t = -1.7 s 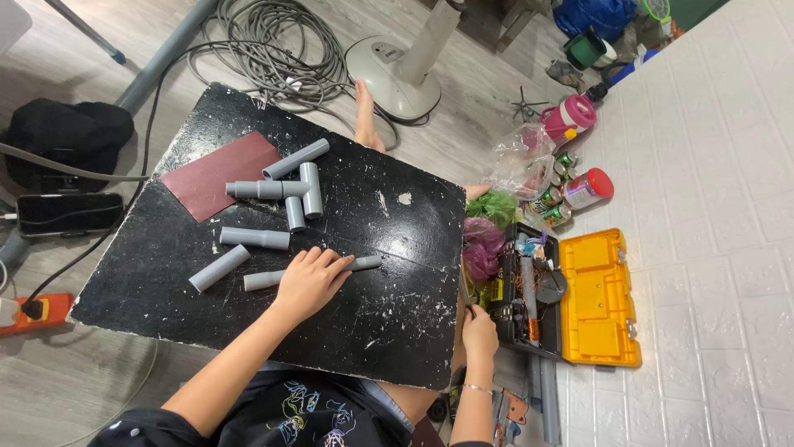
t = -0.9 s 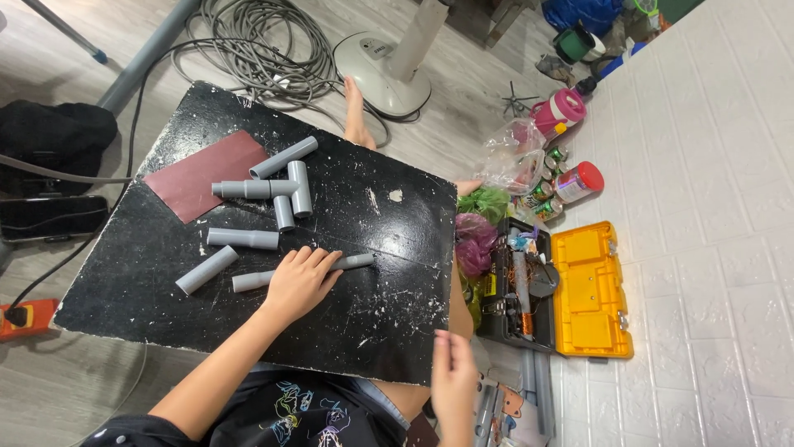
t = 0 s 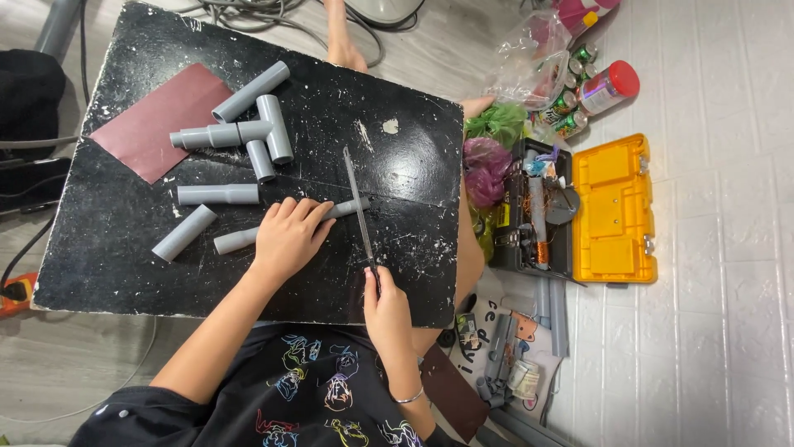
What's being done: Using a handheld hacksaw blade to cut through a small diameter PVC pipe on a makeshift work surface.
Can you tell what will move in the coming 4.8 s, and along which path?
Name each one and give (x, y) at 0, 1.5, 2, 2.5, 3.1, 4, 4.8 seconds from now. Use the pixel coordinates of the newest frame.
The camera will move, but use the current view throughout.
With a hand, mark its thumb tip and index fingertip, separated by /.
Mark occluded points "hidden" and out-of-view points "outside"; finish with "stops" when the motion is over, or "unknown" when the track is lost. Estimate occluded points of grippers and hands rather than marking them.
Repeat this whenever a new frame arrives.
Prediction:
hacksaw blade with black handle: (363, 227) (356, 230) (354, 227) (339, 224) (340, 219) (354, 224) (363, 237)
right hand: (367, 275)/(371, 269) (363, 276)/(375, 264) (362, 279)/(375, 266) (348, 271)/(352, 259) (350, 273)/(359, 254) (363, 273)/(369, 259) (371, 290)/(364, 300)

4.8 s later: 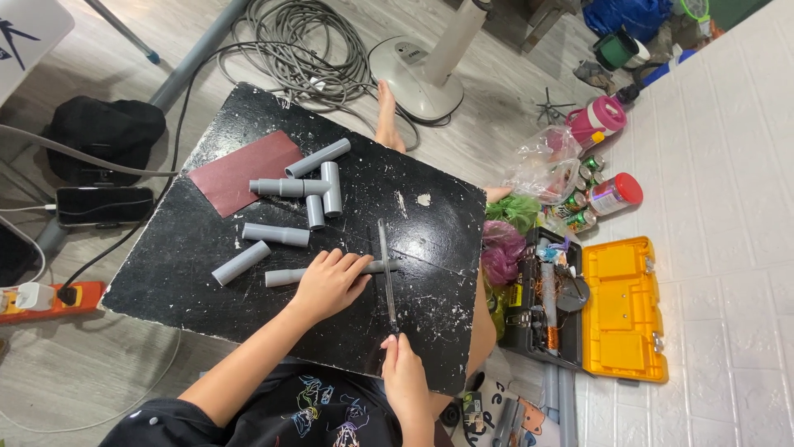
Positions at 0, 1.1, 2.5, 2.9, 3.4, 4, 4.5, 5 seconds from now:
hacksaw blade with black handle: (390, 292) (387, 287) (389, 286) (387, 274) (385, 265) (388, 294) (386, 273) (387, 273)
left hand: (365, 274)/(367, 254) (354, 279)/(352, 283) (360, 270)/(365, 255) stops
right hand: (392, 342)/(384, 353) (392, 338)/(382, 351) (391, 338)/(383, 350) (389, 325)/(386, 336) (385, 314)/(384, 325) (390, 346)/(381, 363) (386, 320)/(379, 340) (387, 320)/(380, 339)

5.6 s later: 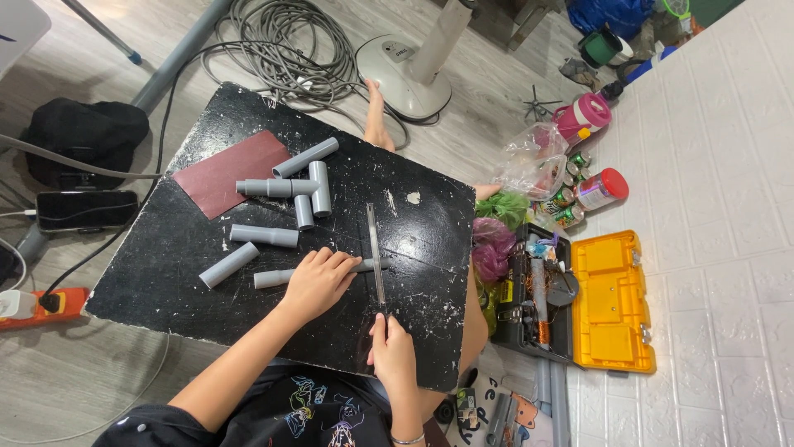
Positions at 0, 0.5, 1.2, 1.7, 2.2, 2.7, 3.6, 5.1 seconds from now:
hacksaw blade with black handle: (377, 272) (379, 272) (375, 257) (378, 292) (379, 285) (377, 269) (379, 291) (380, 293)
right hand: (379, 319)/(372, 338) (380, 325)/(372, 337) (376, 301)/(371, 321) (378, 343)/(371, 361) (382, 336)/(374, 354) (376, 316)/(370, 334) (382, 341)/(373, 359) (381, 343)/(373, 360)

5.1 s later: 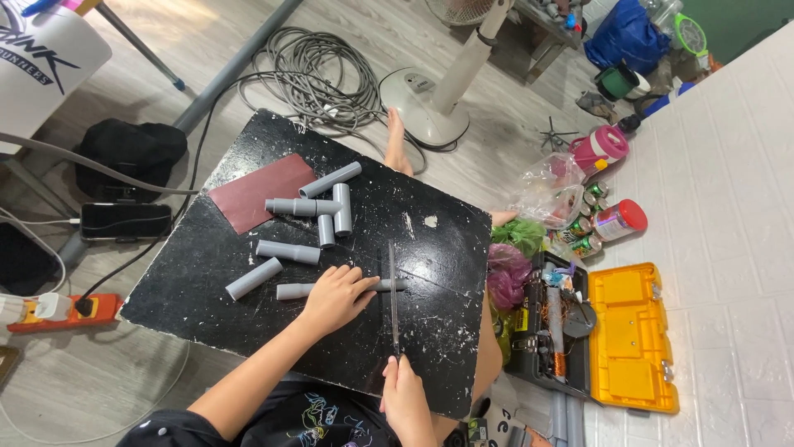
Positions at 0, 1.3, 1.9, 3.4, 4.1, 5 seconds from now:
hacksaw blade with black handle: (395, 313) (392, 312) (393, 280) (391, 300) (392, 309) (390, 298)
right hand: (393, 363)/(385, 380) (390, 364)/(386, 384) (392, 325)/(381, 347) (390, 349)/(384, 368) (389, 361)/(381, 378) (387, 347)/(377, 364)

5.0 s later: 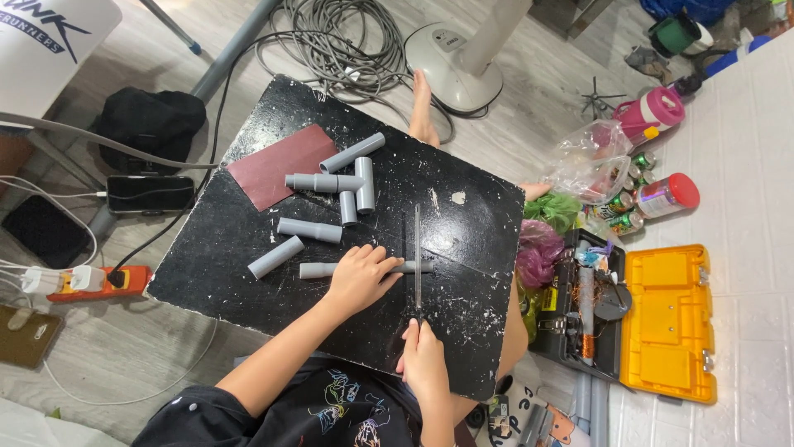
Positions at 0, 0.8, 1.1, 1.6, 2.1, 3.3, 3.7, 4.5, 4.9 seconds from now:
hacksaw blade with black handle: (418, 276) (418, 270) (419, 270) (419, 271) (418, 270) (496, 319) stops
right hand: (414, 325)/(404, 342) (414, 322)/(412, 326) (414, 322)/(413, 327) (414, 322)/(413, 328) (415, 321)/(412, 327) (477, 338)/(468, 327) stops

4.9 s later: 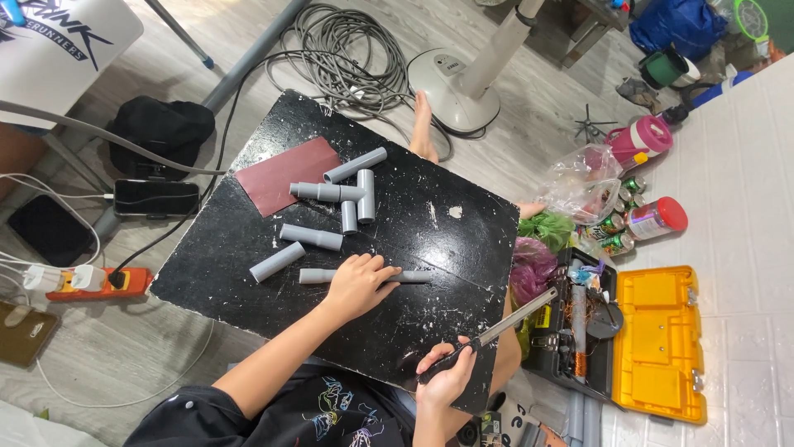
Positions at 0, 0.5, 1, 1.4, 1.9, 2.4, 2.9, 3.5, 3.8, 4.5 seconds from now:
hacksaw blade with black handle: (494, 332) (483, 316) (444, 288) (433, 285) (426, 278) (422, 280) (415, 277) (413, 273) stops
right hand: (471, 351)/(462, 337) (439, 339)/(443, 330) (410, 331)/(416, 320) (403, 332)/(409, 324) (420, 330)/(410, 317) (421, 328)/(409, 315) (418, 328)/(406, 317) (412, 321)/(408, 320) (411, 318)/(412, 313) (409, 318)/(408, 325)

